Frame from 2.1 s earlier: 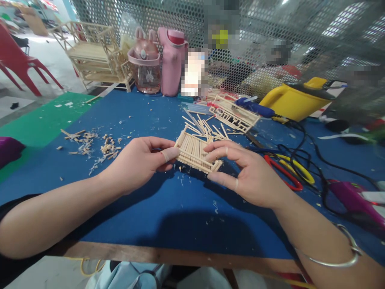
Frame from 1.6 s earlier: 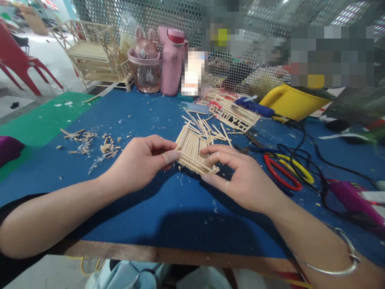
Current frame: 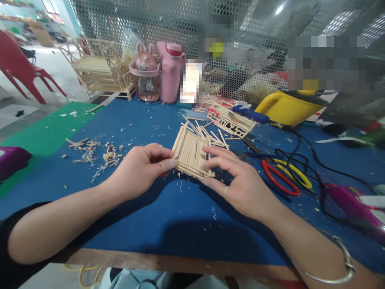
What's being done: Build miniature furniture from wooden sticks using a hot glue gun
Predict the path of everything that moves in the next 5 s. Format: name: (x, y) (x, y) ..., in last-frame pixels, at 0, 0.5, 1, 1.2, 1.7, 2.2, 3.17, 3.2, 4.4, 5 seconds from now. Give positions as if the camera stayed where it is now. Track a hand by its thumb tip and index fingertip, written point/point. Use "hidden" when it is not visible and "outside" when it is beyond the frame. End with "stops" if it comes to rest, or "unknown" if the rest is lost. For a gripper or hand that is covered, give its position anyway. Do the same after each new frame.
wooden stick slatted panel with rails: (192, 153) (198, 148) (195, 143) (196, 137) (198, 138) (194, 147) (191, 149) (191, 149) (193, 146) (191, 149)
left hand: (179, 161)/(177, 163) (184, 160)/(182, 161) (179, 181)/(179, 173) (197, 172)/(194, 155) (220, 167)/(213, 162) (217, 162)/(216, 165) (223, 177)/(220, 167) (223, 177)/(220, 167) (219, 170)/(220, 164) (220, 179)/(223, 174)
right hand: (203, 179)/(205, 165) (217, 155)/(215, 146) (210, 130)/(200, 129) (212, 119)/(201, 120) (215, 169)/(212, 144) (214, 161)/(204, 149) (211, 163)/(200, 153) (211, 163)/(200, 153) (212, 164)/(203, 153) (212, 166)/(202, 156)

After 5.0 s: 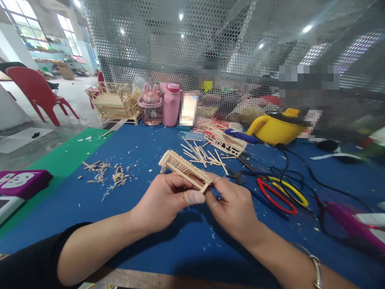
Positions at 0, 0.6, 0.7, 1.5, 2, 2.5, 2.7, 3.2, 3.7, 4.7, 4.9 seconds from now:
wooden stick slatted panel with rails: (186, 170) (194, 165) (197, 170) (200, 178) (201, 180) (196, 180) (197, 184) (197, 167) (206, 176) (197, 175) (201, 179)
left hand: (209, 195)/(211, 191) (200, 195)/(205, 187) (190, 196)/(200, 191) (184, 190)/(188, 176) (187, 192)/(191, 179) (180, 187)/(187, 173) (178, 177)/(182, 166) (169, 152)/(166, 153) (181, 171)/(176, 152) (177, 160)/(180, 153) (177, 160)/(182, 157)
right hand: (204, 184)/(196, 175) (211, 174)/(202, 165) (214, 171)/(204, 162) (219, 182)/(214, 173) (211, 180)/(203, 178) (210, 181)/(202, 175) (227, 176)/(214, 163) (232, 163)/(199, 173) (231, 170)/(215, 150) (207, 181)/(205, 156) (213, 170)/(203, 163)

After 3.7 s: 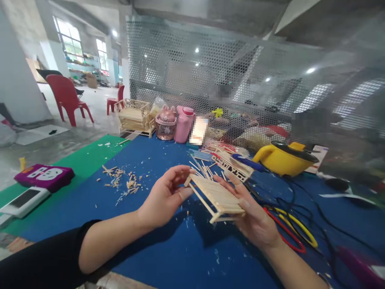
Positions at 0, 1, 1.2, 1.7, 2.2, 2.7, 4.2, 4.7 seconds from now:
wooden stick slatted panel with rails: (215, 197) (205, 195) (209, 200) (221, 211) (197, 234) (200, 255) (205, 239) (200, 236)
left hand: (193, 189)/(191, 171) (189, 178)/(191, 172) (191, 179)/(194, 176) (194, 187)/(205, 170) (196, 181)/(195, 186) (197, 192)/(199, 200) (192, 199)/(197, 194) (189, 196)/(193, 191)
right hand: (238, 195)/(224, 174) (215, 202)/(214, 177) (221, 193)/(211, 184) (212, 215)/(204, 230) (223, 194)/(217, 192) (202, 204)/(203, 208) (199, 198)/(198, 201) (194, 197)/(194, 198)

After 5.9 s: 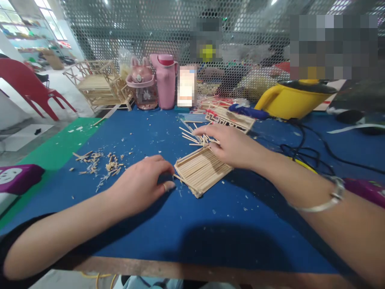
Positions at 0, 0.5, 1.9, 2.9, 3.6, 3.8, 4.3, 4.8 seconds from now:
wooden stick slatted panel with rails: (203, 169) (207, 161) (207, 173) (205, 172) (201, 172) (198, 171) (196, 169) (196, 159)
left hand: (174, 184)/(175, 180) (175, 169)/(196, 168) (192, 180)/(194, 181) (186, 180)/(188, 185) (183, 184)/(185, 186) (179, 186)/(183, 186) (178, 185)/(177, 192) (179, 175)/(181, 175)
right hand: (207, 146)/(193, 142) (193, 179)/(192, 183) (213, 189)/(213, 185) (215, 201)/(217, 198) (212, 197)/(213, 194) (213, 194)/(212, 192) (211, 190)/(210, 189) (224, 174)/(218, 143)

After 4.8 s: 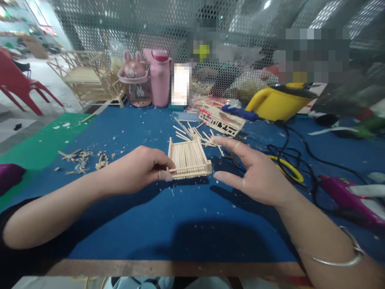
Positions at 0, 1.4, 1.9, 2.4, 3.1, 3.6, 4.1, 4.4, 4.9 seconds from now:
wooden stick slatted panel with rails: (188, 158) (177, 160) (175, 161) stops
blue hot glue gun: (241, 112) (233, 111) hidden hidden (228, 155) (223, 152) (241, 151) (208, 153) (201, 155)
left hand: (171, 174)/(174, 174) (171, 184)/(170, 188) (171, 187)/(173, 178) (170, 185)/(172, 173) (170, 185)/(171, 174) (170, 185)/(171, 173) (160, 171)/(171, 165) (164, 175)/(170, 164) (164, 175)/(171, 164)
right hand: (215, 173)/(210, 142) (225, 119)/(232, 110) unknown

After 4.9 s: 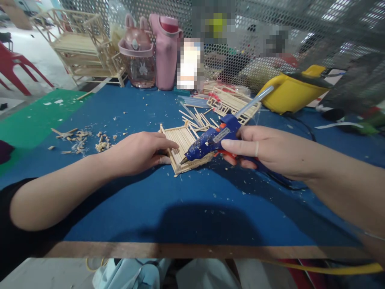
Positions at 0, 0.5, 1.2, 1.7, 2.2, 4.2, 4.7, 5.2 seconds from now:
blue hot glue gun: (215, 140) (222, 143) (234, 197) (222, 206) (228, 202) (318, 87) (254, 89) (269, 86)
left hand: (173, 159)/(179, 149) (172, 159)/(177, 150) (171, 160)/(177, 149) (171, 159)/(178, 149) (172, 159)/(178, 149) (160, 134)/(162, 128) (161, 134)/(163, 135) (160, 139)/(162, 140)
right hand: (215, 142)/(228, 157) (222, 151)/(234, 162) (238, 200)/(227, 178) (228, 205)/(216, 183) (233, 203)/(221, 182) (299, 107)/(293, 91) (252, 93)/(252, 90) (254, 133)/(236, 117)

